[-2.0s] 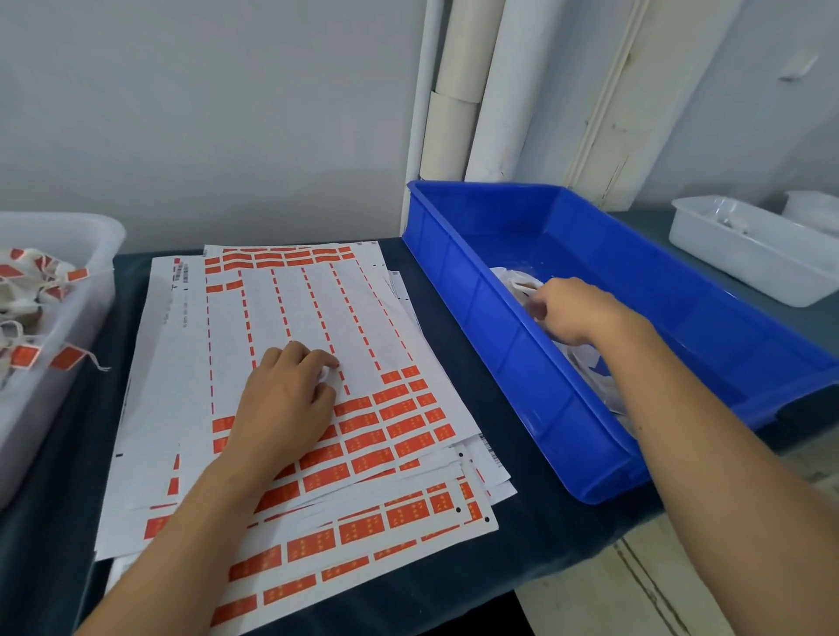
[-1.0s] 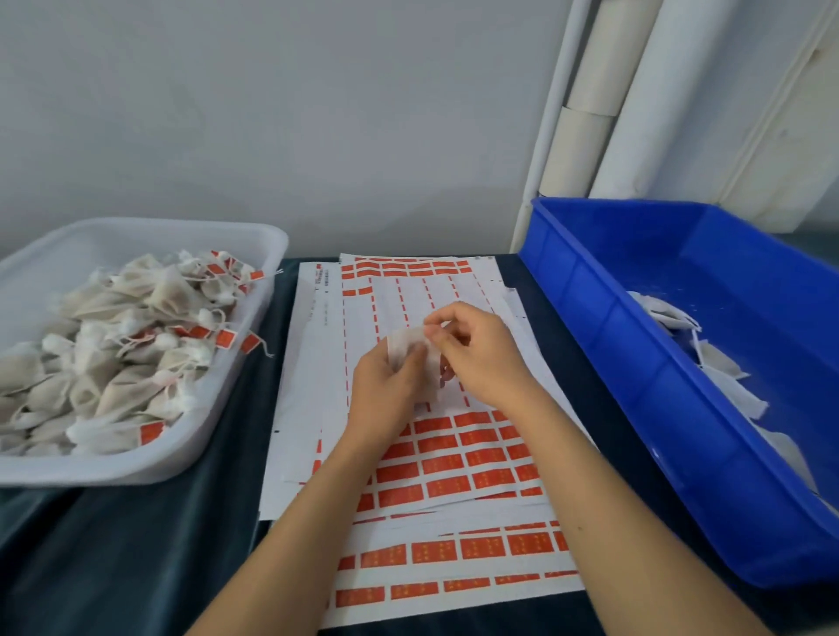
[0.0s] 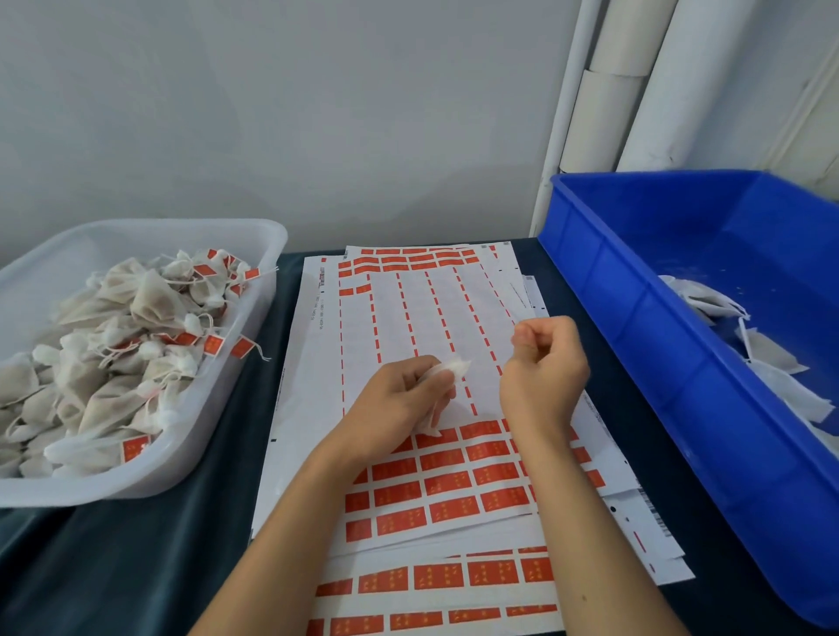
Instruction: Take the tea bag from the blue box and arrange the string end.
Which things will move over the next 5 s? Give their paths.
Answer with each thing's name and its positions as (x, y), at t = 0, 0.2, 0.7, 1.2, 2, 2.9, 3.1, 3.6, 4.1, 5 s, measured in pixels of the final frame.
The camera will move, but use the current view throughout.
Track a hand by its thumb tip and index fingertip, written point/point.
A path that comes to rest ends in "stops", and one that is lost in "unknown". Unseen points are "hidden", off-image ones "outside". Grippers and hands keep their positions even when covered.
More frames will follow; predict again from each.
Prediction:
white tea bag with string: (442, 388) (412, 376) (419, 381) (439, 382) (419, 360) (422, 366) (408, 361) (412, 360) (419, 371) (421, 367)
left hand: (454, 373)/(450, 404) (414, 346)/(440, 367) (417, 356)/(436, 378) (444, 360)/(460, 394) (433, 342)/(446, 371) (434, 352)/(432, 364) (420, 344)/(418, 358) (420, 346)/(424, 365) (429, 346)/(439, 382) (423, 345)/(433, 374)
right hand: (521, 328)/(524, 328) (487, 332)/(484, 313) (445, 348)/(437, 332) (485, 335)/(472, 318) (436, 349)/(439, 346) (438, 354)/(433, 357) (427, 364)/(423, 365) (425, 359)/(421, 345) (437, 348)/(435, 342) (429, 360)/(432, 353)

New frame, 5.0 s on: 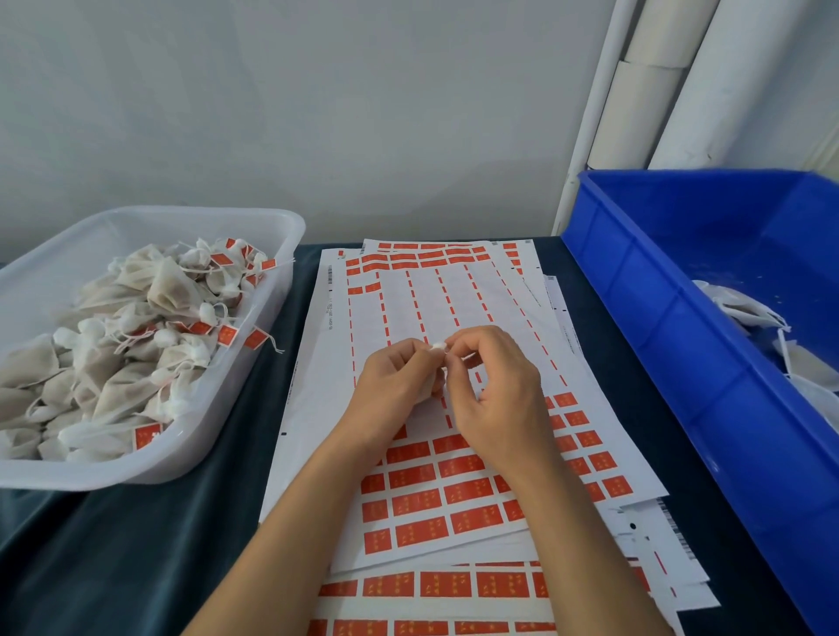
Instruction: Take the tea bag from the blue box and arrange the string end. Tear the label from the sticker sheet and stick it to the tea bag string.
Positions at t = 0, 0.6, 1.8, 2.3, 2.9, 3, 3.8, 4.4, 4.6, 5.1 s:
white tea bag with string: (435, 367) (437, 378) (396, 378) (375, 370) (368, 369) (372, 371) (378, 372) (368, 372) (356, 372) (359, 370)
sticker sheet with red labels: (461, 374) (461, 374) (461, 374) (443, 365) (427, 355) stops
left hand: (438, 344)/(447, 374) (451, 350)/(460, 367) (398, 330)/(416, 339) (363, 327)/(379, 325) (348, 325)/(363, 321) (350, 327)/(366, 322) (355, 324)/(371, 321) (343, 327)/(358, 321) (332, 327)/(346, 318) (337, 328)/(352, 320)
right hand: (444, 360)/(447, 353) (485, 339)/(491, 339) (525, 352)/(533, 350) (405, 400)/(435, 366) (388, 432)/(421, 369) (391, 426)/(425, 378) (402, 416)/(424, 374) (362, 426)/(416, 380) (364, 426)/(418, 389) (370, 426)/(411, 413)

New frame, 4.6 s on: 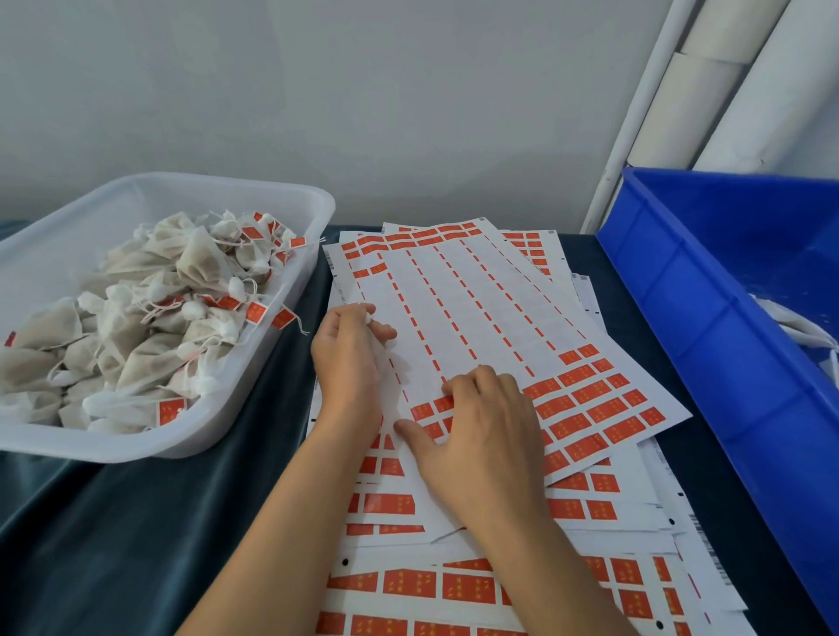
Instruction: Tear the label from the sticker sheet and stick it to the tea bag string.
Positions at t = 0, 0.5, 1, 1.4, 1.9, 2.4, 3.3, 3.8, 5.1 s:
white tea bag with string: (381, 359) (385, 357) (388, 356) (394, 357) (393, 358) (395, 357) (394, 356) (393, 355) (411, 364)
left hand: (360, 311)/(376, 303) (365, 312)/(381, 305) (367, 314)/(382, 307) (373, 314)/(389, 309) (373, 314)/(389, 308) (374, 315)/(390, 310) (376, 312)/(391, 309) (371, 309)/(389, 307) (387, 302)/(404, 310)
right hand: (390, 415)/(444, 382) (395, 416)/(435, 406) (395, 411)/(431, 390) (403, 405)/(424, 401) (400, 419)/(422, 413) (400, 405)/(420, 401) (403, 407)/(423, 401) (391, 419)/(421, 400) (426, 393)/(438, 402)

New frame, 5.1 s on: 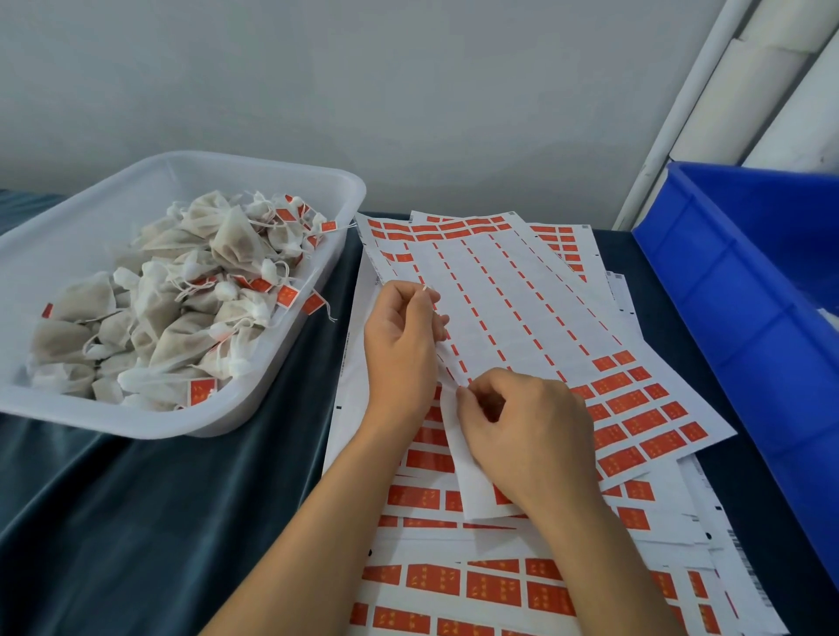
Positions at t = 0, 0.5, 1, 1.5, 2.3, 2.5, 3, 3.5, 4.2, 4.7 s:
small red label: hidden (473, 406) (484, 403) (484, 398) (484, 405) (486, 406) stops
left hand: (419, 292)/(435, 301) (420, 306)/(436, 313) (427, 309)/(443, 317) stops
right hand: (455, 388)/(466, 398) (449, 400)/(496, 381) (465, 397)/(493, 389) (470, 392)/(492, 382) (469, 397)/(490, 376) (474, 397)/(489, 382) (478, 398)/(493, 391) (479, 399)/(493, 385) (474, 404)/(491, 371) (480, 398)/(496, 373)

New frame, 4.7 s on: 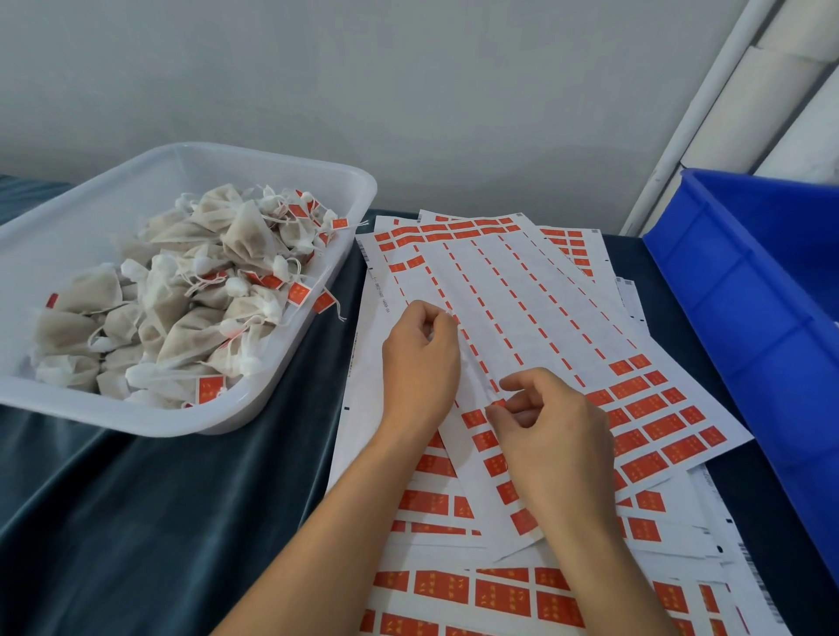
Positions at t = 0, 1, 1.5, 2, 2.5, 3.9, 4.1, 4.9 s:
white tea bag with string: hidden hidden (479, 376) (492, 402) (487, 399) (510, 388) (518, 392) (529, 407)
small red label: (501, 408) (502, 405) (539, 406) (543, 425) (562, 426) (559, 356) (555, 347) (556, 335)
left hand: (440, 308)/(454, 316) (435, 314)/(448, 320) (487, 320)/(502, 338) (516, 346)/(531, 370) (518, 350)/(527, 378) (526, 320)/(536, 327) (533, 326)/(544, 330) (543, 334)/(558, 335)
right hand: (490, 402)/(506, 378) (468, 389)/(456, 367) (553, 346)/(527, 334) (536, 345)/(518, 344) (563, 330)/(540, 381) (572, 343)/(563, 327) (575, 342)/(563, 315) (577, 338)/(565, 325)

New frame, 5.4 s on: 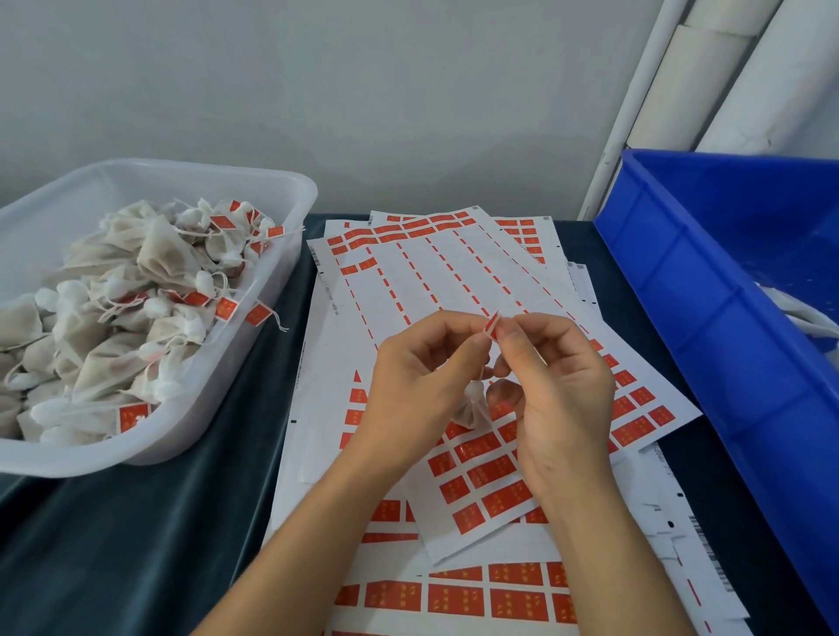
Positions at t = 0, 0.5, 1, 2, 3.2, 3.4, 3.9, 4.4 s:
white tea bag with string: (472, 405) (471, 407) (467, 416) (461, 384) (429, 425) (429, 427) (425, 438) (422, 442)
small red label: (492, 325) (491, 324) (487, 330) (505, 329) (499, 353) (489, 355) (492, 363) (497, 373)
left hand: (482, 333)/(500, 328) (483, 337)/(501, 330) (483, 329)/(499, 339) (496, 345)/(488, 347) (484, 339)/(500, 349) (474, 327)/(495, 351) (484, 337)/(498, 363) (492, 352)/(500, 374)
right hand: (503, 323)/(509, 316) (506, 325)/(515, 320) (518, 322)/(510, 314) (521, 319)/(506, 326) (520, 328)/(507, 330) (517, 332)/(505, 332) (511, 333)/(500, 331) (514, 333)/(501, 339)

